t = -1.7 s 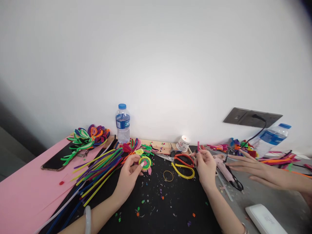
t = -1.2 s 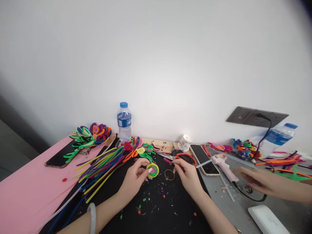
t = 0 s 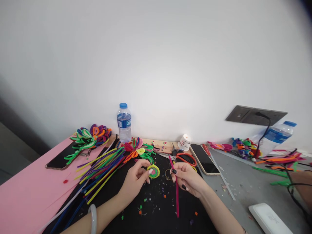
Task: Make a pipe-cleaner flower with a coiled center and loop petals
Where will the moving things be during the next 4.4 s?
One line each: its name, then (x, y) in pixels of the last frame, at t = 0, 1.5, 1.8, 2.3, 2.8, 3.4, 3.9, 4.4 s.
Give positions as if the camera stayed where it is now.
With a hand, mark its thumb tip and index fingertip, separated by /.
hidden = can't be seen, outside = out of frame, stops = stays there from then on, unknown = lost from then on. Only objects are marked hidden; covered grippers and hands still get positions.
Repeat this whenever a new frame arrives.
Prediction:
coiled pink, green and yellow pipe-cleaner disc: (154, 172) (155, 173) (156, 176) (157, 179) (158, 179) (158, 181) (158, 182) (159, 183)
magenta pipe cleaner: (176, 185) (180, 182) (179, 186) (179, 188) (180, 187) (180, 188) stops
left hand: (151, 169)/(151, 167) (152, 172)/(154, 170) (152, 175)/(155, 175) (152, 176)/(156, 177) (152, 177)/(156, 179) (153, 179)/(156, 181) (153, 180)/(157, 180) (153, 181)/(159, 182)
right hand: (173, 170)/(173, 174) (172, 171)/(171, 180) (171, 176)/(174, 186) (172, 185)/(180, 191) stops

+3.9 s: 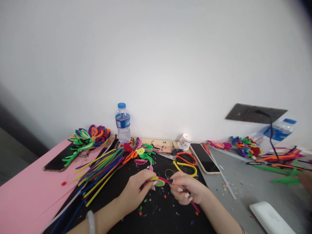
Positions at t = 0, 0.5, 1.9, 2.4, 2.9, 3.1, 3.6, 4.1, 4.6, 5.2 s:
coiled pink, green and yellow pipe-cleaner disc: (158, 182) (159, 183) (157, 182) (155, 177) (154, 174) (154, 174) (154, 174) (155, 175) (155, 175) (158, 177)
magenta pipe cleaner: (180, 189) (181, 190) (182, 189) (178, 184) (174, 186) (174, 186) (174, 185) (173, 187) (172, 190) (164, 193)
left hand: (152, 181)/(157, 180) (153, 181)/(159, 182) (154, 179)/(157, 180) (153, 173)/(153, 171) (153, 170)/(151, 167) (152, 170)/(151, 166) (152, 171)/(151, 167) (153, 171)/(151, 170) (154, 171)/(151, 170) (157, 173)/(153, 171)
right hand: (172, 184)/(180, 190) (171, 184)/(180, 190) (170, 182)/(174, 187) (170, 176)/(173, 183) (167, 181)/(169, 184) (168, 180)/(170, 182) (168, 180)/(171, 182) (168, 181)/(170, 183) (166, 183)/(168, 186) (163, 188)/(163, 191)

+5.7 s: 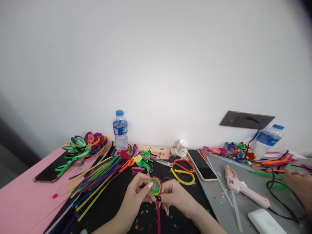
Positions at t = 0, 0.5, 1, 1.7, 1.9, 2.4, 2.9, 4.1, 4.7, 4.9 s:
magenta pipe cleaner: (158, 203) (157, 203) (154, 202) (154, 202) (154, 202) (154, 202) stops
left hand: (154, 183)/(150, 182) (154, 183)/(150, 184) (154, 183)/(150, 184) (154, 184)/(150, 185) (154, 184)/(150, 186) (155, 184)/(151, 187) (156, 186)/(154, 191) (151, 184)/(150, 181) (152, 183)/(148, 185) (152, 184)/(149, 187)
right hand: (158, 197)/(156, 203) (156, 198)/(154, 199) (156, 199)/(154, 195) (156, 196)/(157, 191) (156, 196)/(158, 191) (157, 196)/(159, 191) stops

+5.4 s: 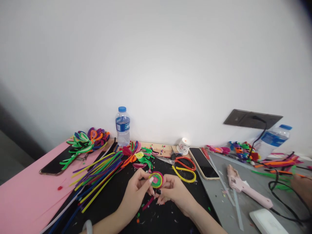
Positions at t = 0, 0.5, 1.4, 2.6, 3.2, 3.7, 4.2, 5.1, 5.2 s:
coiled pink, green and yellow pipe-cleaner disc: (156, 180) (155, 180) (156, 182) (158, 183) (155, 178) (156, 185) (154, 181) (158, 189) (158, 189)
magenta pipe cleaner: (156, 196) (157, 196) (156, 197) (154, 200) (163, 191) (163, 180) (165, 173) (170, 175) (170, 175)
left hand: (153, 178)/(150, 181) (153, 177)/(149, 181) (155, 178)/(149, 182) (155, 179)/(151, 183) (152, 177)/(147, 170) (158, 186)/(158, 178) (155, 179)/(154, 173) (158, 187)/(157, 181) (159, 187)/(158, 181)
right hand: (157, 191)/(159, 187) (156, 191)/(160, 191) (155, 191)/(156, 193) (154, 193)/(153, 193) (158, 184)/(164, 187) (162, 183)/(165, 184) (178, 166)/(169, 171) (169, 174)/(168, 178) (169, 173)/(168, 178)

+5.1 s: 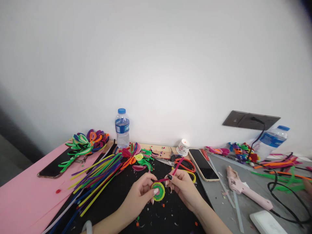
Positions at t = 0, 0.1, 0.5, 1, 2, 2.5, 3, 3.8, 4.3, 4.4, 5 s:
coiled pink, green and yellow pipe-cleaner disc: (158, 191) (158, 191) (158, 191) (161, 201) (152, 178) (153, 179) (154, 182) (155, 183) (154, 182) (153, 181) (153, 179)
magenta pipe cleaner: (170, 177) (170, 177) (170, 178) (170, 175) (156, 156) (158, 157) (160, 159) (162, 160) (161, 159) (160, 159) (158, 157)
pink hot glue gun: (241, 187) (241, 187) (241, 187) (241, 187) (213, 169) (200, 161) (180, 175) stops
left hand: (158, 189)/(157, 183) (159, 189)/(157, 182) (158, 189)/(157, 184) (163, 200)/(162, 197) (152, 176)/(150, 171) (152, 178)/(151, 173) (154, 180)/(153, 175) (154, 180)/(154, 176) (153, 179)/(152, 176) (153, 179)/(152, 176) (151, 177)/(151, 174)

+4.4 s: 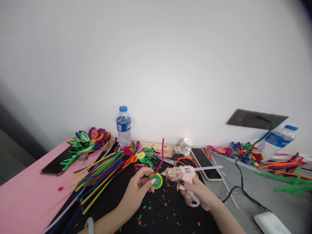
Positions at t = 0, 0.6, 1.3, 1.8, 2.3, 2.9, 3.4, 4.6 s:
coiled pink, green and yellow pipe-cleaner disc: (156, 181) (155, 179) (156, 183) (159, 188) (157, 184) (155, 181) stops
magenta pipe cleaner: (162, 158) (160, 156) (164, 159) (169, 164) (164, 160) (161, 158) stops
left hand: (155, 178)/(154, 175) (154, 176)/(153, 173) (154, 180)/(154, 176) (158, 186)/(157, 181) (156, 182)/(155, 178) (155, 178)/(153, 174) stops

